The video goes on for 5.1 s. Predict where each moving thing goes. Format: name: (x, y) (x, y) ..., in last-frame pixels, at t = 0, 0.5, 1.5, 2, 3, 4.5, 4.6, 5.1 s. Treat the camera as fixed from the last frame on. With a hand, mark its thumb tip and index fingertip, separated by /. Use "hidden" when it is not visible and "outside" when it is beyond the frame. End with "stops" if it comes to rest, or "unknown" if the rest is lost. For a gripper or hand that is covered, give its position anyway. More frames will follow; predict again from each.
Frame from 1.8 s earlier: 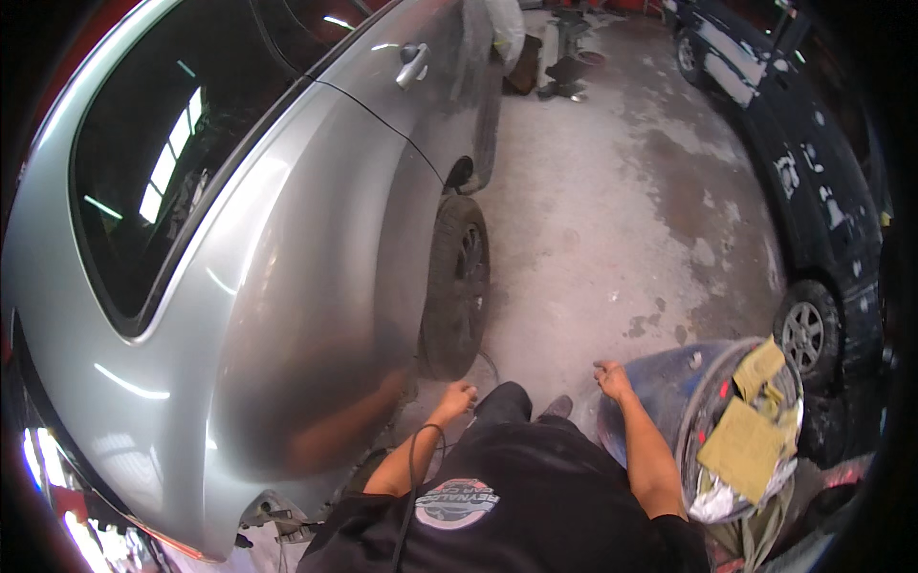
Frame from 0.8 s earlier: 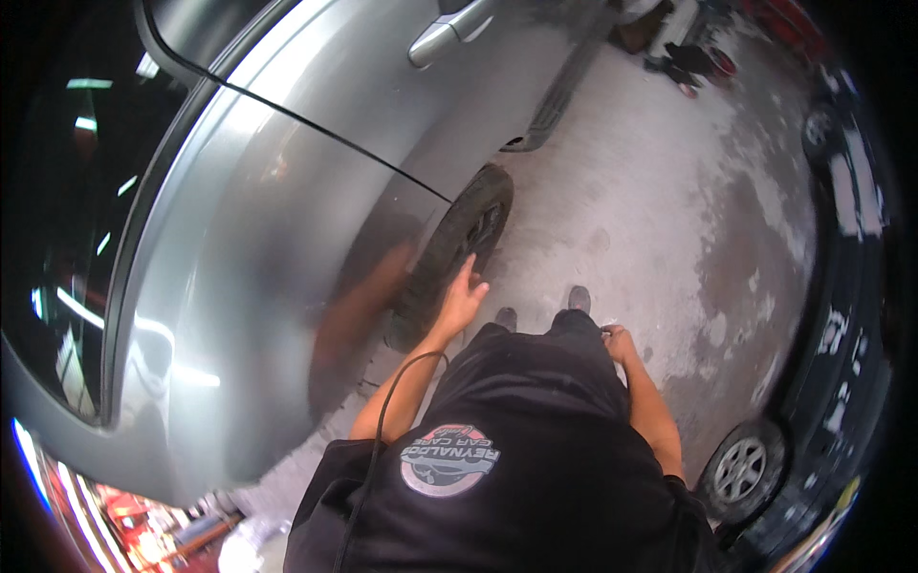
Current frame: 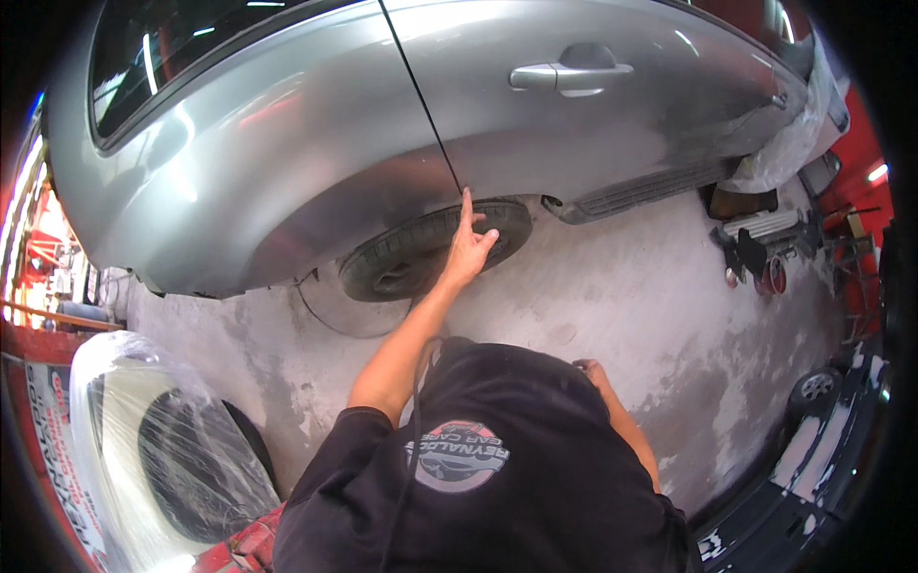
left hand: (494, 234)/(462, 190) (487, 236)/(464, 214) (483, 194)/(461, 186) (472, 205)/(451, 179) (424, 394)/(424, 391) (360, 414)/(362, 411) (352, 416)/(354, 414) (292, 427)/(295, 423)
right hand: (576, 367)/(574, 361) (597, 367)/(594, 361) (580, 365)/(579, 360) (573, 364)/(572, 359) (562, 375)/(557, 372) (389, 310)/(387, 304) (359, 319)/(354, 309) (174, 291)/(161, 249)

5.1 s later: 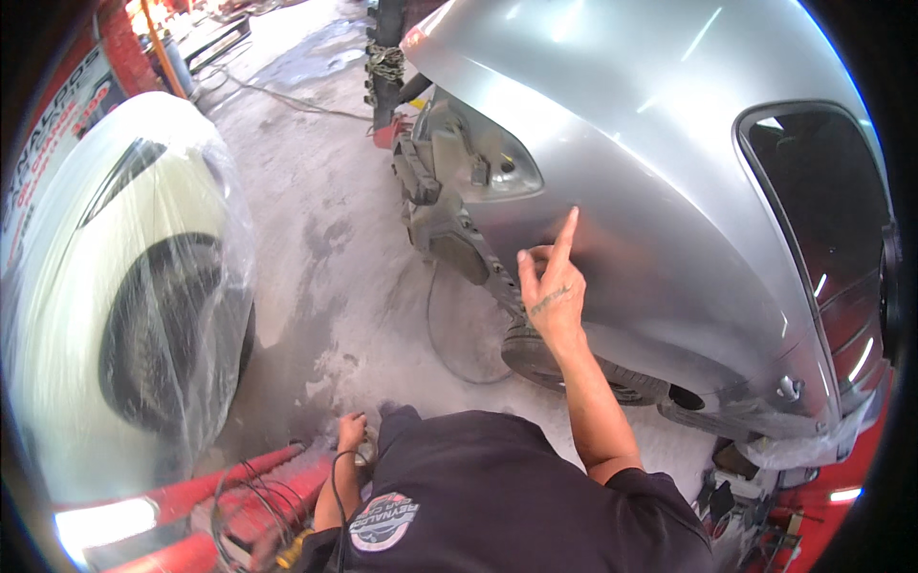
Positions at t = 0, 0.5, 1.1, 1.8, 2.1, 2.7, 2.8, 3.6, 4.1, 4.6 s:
left hand: (364, 418)/(364, 413) (318, 401)/(322, 399) (280, 322)/(283, 321) (257, 204)/(262, 207) (261, 163)/(264, 167) (261, 142)/(264, 146) (265, 133)/(268, 137) (300, 68)/(301, 72) (361, 37)/(362, 41) (406, 36)/(407, 40)
right hand: (522, 261)/(574, 219) (441, 262)/(473, 222) (302, 203)/(304, 194) (371, 198)/(375, 201) (345, 183)/(349, 188) (336, 79)/(337, 81) (332, 78)/(333, 81) (351, 79)/(352, 83) (407, 44)/(409, 47) (398, 69)/(400, 74)

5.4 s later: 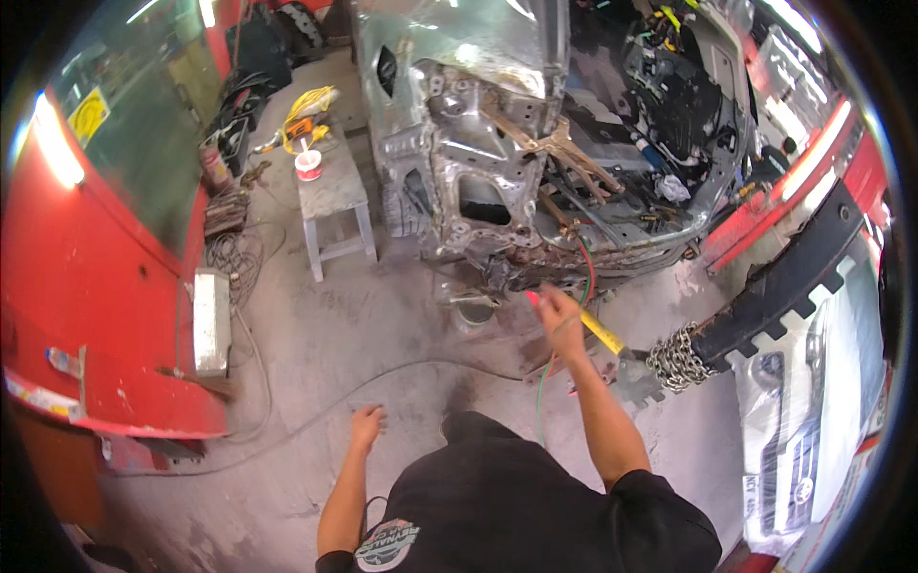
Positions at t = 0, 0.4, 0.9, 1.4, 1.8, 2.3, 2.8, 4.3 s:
left hand: (377, 409)/(380, 405) (494, 263)/(497, 266) (593, 163)/(604, 172) (608, 170)/(617, 182) (603, 165)/(607, 183) (588, 162)/(592, 170) (579, 161)/(584, 167) (577, 162)/(581, 169)
right hand: (545, 306)/(544, 292) (619, 188)/(628, 173) (624, 187)/(625, 182) (624, 187)/(625, 182) (620, 186)/(620, 182) (611, 185)/(608, 175) (604, 185)/(606, 169) (603, 182)/(601, 168)

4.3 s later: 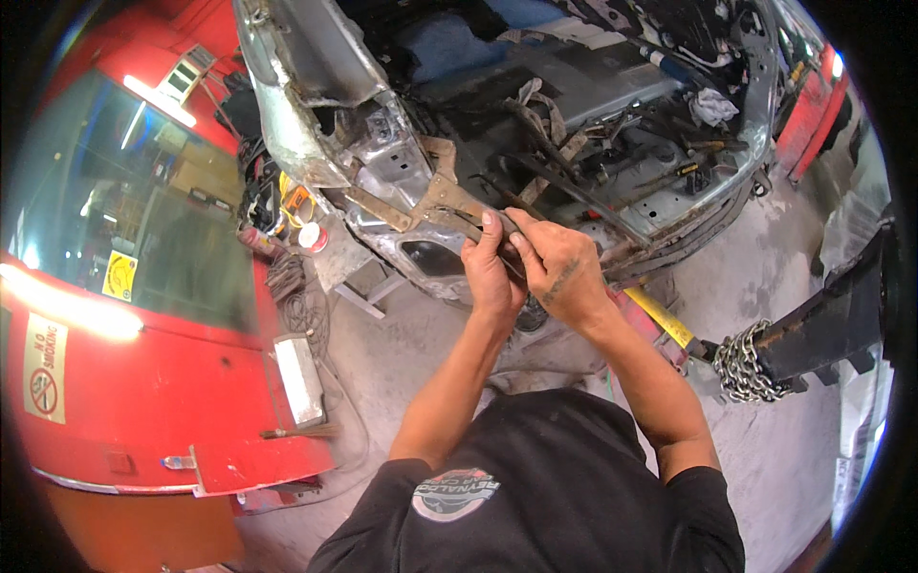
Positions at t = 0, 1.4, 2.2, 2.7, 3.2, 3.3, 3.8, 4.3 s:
rusty locking C-clamp pliers: (443, 196) (437, 181) (435, 163) (432, 168) stops
left hand: (483, 212)/(499, 213) (453, 243)/(467, 199) (436, 227)/(456, 182) (451, 213)/(461, 175) (447, 204)/(459, 169) (447, 203)/(459, 169) (446, 204)/(453, 168) (446, 203)/(452, 165)
right hand: (520, 237)/(516, 212) (515, 215)/(510, 196) (511, 207)/(506, 189) (510, 208)/(504, 189) (507, 210)/(502, 183) (505, 210)/(503, 183) (507, 216)/(498, 185) (504, 222)/(495, 186)

